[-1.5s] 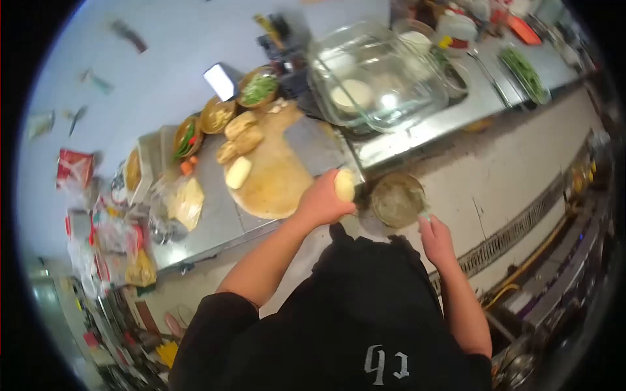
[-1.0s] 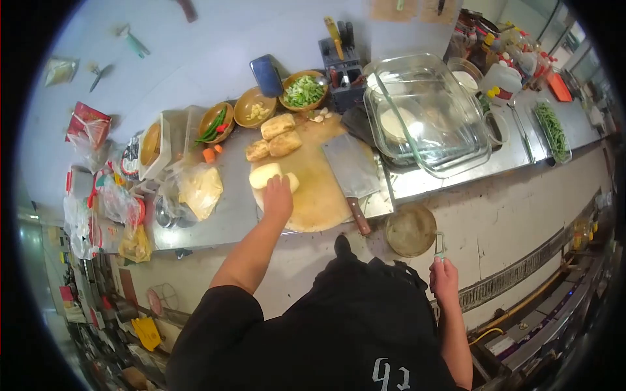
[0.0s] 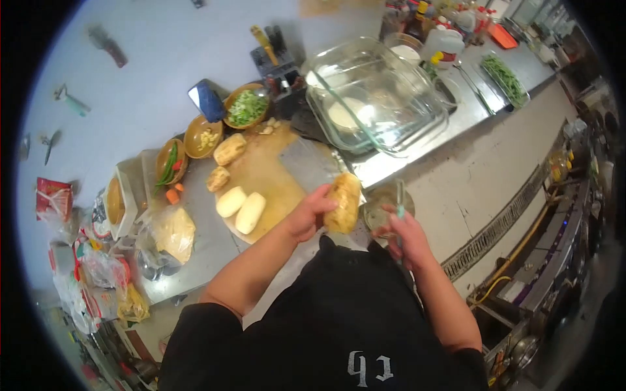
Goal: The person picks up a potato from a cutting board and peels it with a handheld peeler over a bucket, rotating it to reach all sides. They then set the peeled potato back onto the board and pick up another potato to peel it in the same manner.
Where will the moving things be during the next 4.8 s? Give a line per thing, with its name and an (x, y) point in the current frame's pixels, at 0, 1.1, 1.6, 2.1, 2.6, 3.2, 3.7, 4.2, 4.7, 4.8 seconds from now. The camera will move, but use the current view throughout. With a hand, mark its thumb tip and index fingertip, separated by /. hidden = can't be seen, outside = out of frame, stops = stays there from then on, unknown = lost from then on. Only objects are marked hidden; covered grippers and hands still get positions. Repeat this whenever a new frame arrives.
large oblong potato: (342, 202) (397, 234) (392, 239) (396, 248) (389, 245) (396, 245) (390, 241) (387, 237) (392, 227) (392, 233)
teal-handled vegetable peeler: (400, 200) (439, 244) (432, 237) (420, 239) (427, 237) (424, 235) (431, 230) (427, 232) (421, 246) (428, 236)
left hand: (337, 201)/(349, 187) (422, 252)/(415, 221) (414, 257)/(413, 227) (416, 275)/(421, 226) (412, 275)/(415, 222) (416, 274)/(423, 223) (412, 267)/(414, 222) (411, 254)/(407, 222) (413, 247)/(404, 216) (412, 252)/(406, 220)
right hand: (393, 215)/(383, 210) (445, 255)/(448, 253) (435, 250)/(431, 261) (424, 246)/(424, 257) (431, 246)/(431, 253) (428, 242)/(428, 253) (435, 240)/(436, 249) (429, 247)/(429, 252) (428, 259)/(431, 259) (429, 247)/(431, 250)

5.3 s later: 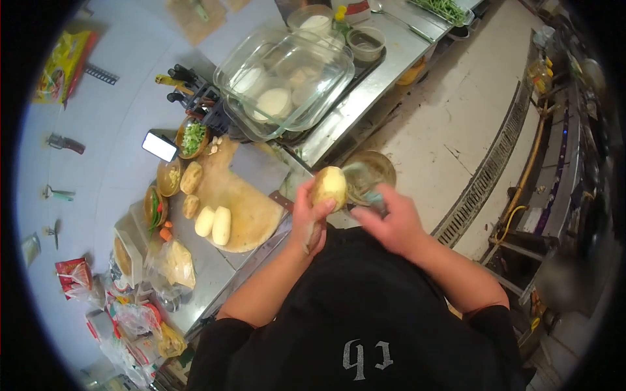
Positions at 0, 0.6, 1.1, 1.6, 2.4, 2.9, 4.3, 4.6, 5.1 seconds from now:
large oblong potato: (329, 190) (320, 191) (332, 200) (321, 215) (328, 208) (329, 208) (324, 204) (328, 214) (331, 214)
teal-handled vegetable peeler: (366, 198) (371, 181) (346, 211) (361, 196) (367, 184) (366, 187) (353, 204) (361, 195) (364, 193)
left hand: (333, 201)/(324, 176) (319, 206)/(312, 174) (328, 222)/(333, 183) (305, 248)/(330, 189) (319, 237)/(335, 186) (329, 231)/(330, 185) (321, 226)/(330, 183) (323, 239)/(332, 186) (325, 239)/(335, 184)
right hand: (355, 216)/(364, 195) (361, 204)/(366, 185) (354, 226)/(368, 222) (364, 205)/(373, 214) (369, 195)/(376, 208) (370, 197)/(379, 202) (359, 218)/(369, 221) (368, 202)/(377, 211) (368, 208)/(378, 213)

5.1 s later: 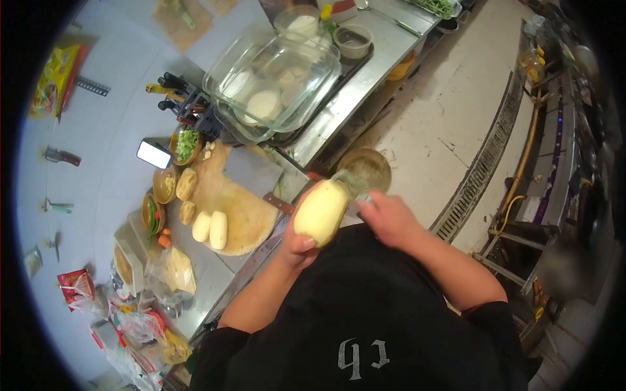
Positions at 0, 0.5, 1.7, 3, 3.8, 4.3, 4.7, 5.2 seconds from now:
large oblong potato: (321, 212) (322, 208) (313, 221) (321, 214) (323, 232) (319, 227) (322, 213) (320, 216)
teal-handled vegetable peeler: (354, 190) (349, 202) (342, 217) (338, 221) (352, 198) (353, 195) (340, 225) (349, 206)
left hand: (315, 238)/(325, 183) (323, 235)/(319, 175) (311, 252)/(308, 181) (323, 234)/(316, 187) (314, 265)/(323, 192) (308, 261)/(321, 191) (316, 241)/(318, 184) (310, 243)/(321, 185)
right hand: (359, 205)/(370, 209) (358, 213)/(368, 217) (350, 228)/(363, 228) (348, 230)/(365, 224) (357, 207)/(369, 215) (360, 206)/(372, 212) (348, 234)/(362, 230) (354, 220)/(367, 225)

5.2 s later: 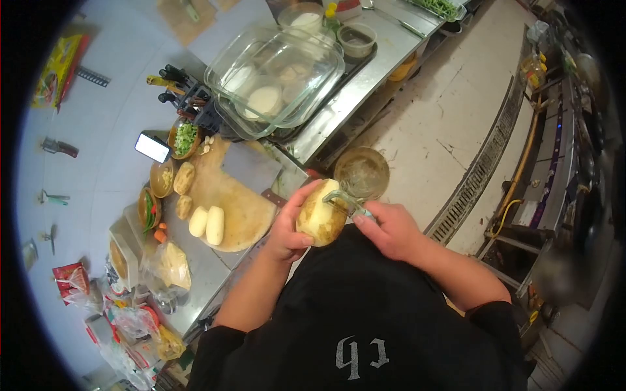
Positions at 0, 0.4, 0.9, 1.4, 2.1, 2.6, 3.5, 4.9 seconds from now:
teal-handled vegetable peeler: (350, 204) (344, 228) (348, 208) (361, 195) (354, 199) (376, 184) (349, 212) (343, 228)
left hand: (312, 240)/(322, 182) (317, 242)/(320, 183) (317, 227)/(315, 184) (323, 230)/(319, 192) (328, 229)/(323, 194) (317, 223)/(320, 192) (317, 230)/(323, 182) (312, 239)/(323, 186)
right hand: (355, 218)/(367, 223) (352, 240)/(369, 235) (356, 222)/(369, 224) (363, 211)/(376, 216) (360, 213)/(368, 221) (380, 191)/(389, 196) (355, 225)/(365, 224) (348, 242)/(364, 237)

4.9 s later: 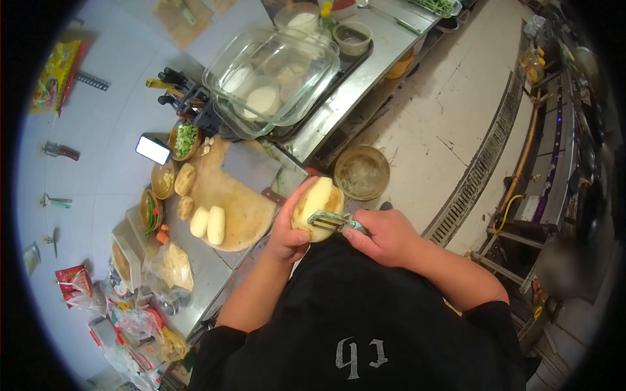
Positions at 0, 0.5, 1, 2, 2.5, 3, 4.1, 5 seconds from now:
large oblong potato: (318, 209) (316, 210) (321, 217) (301, 207) (310, 213) (305, 213) (314, 205) (310, 211)
teal-handled vegetable peeler: (339, 222) (358, 188) (361, 184) (348, 196) (349, 210) (359, 189) (359, 178) (353, 189)
left hand: (308, 233)/(320, 181) (308, 238)/(314, 178) (311, 248)/(320, 181) (252, 210)/(311, 186) (273, 199)/(325, 194) (274, 203)/(324, 197) (278, 198)/(321, 187) (275, 195)/(333, 192)
right hand: (345, 236)/(362, 231) (362, 200)/(368, 212) (364, 198)/(374, 209) (353, 208)/(362, 213) (352, 222)/(361, 221) (360, 201)/(368, 208) (356, 197)/(365, 202) (358, 204)/(369, 208)

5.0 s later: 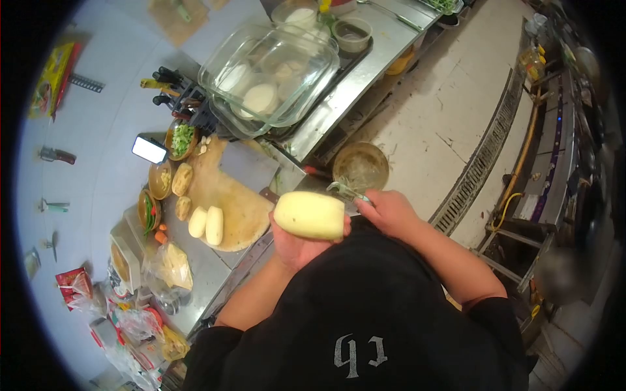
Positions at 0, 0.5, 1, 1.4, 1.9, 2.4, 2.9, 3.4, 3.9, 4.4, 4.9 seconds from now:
large oblong potato: (309, 216) (311, 207) (315, 223) (310, 222) (319, 227) (321, 210) (320, 208) (313, 210) (318, 216) (319, 218) (319, 210)
teal-handled vegetable peeler: (352, 193) (354, 185) (351, 197) (345, 212) (355, 178) (356, 181) (332, 228) (339, 218) (343, 215) (354, 194) (360, 189)
left hand: (274, 200)/(333, 197) (282, 214)/(316, 181) (310, 246)/(312, 179) (300, 253)/(302, 176) (303, 259)/(304, 174) (316, 235)/(318, 180) (312, 226)/(314, 184) (312, 237)/(301, 183) (313, 241)/(311, 188) (305, 244)/(319, 186) (305, 235)/(318, 178)
right hand: (358, 208)/(369, 211) (362, 196)/(369, 204) (354, 209)/(370, 212) (352, 219)/(363, 222) (356, 194)/(348, 201) (349, 205)/(345, 201) (342, 241)/(359, 233) (345, 232)/(360, 226) (350, 230)/(358, 226) (360, 209)/(364, 215) (364, 202)/(374, 208)

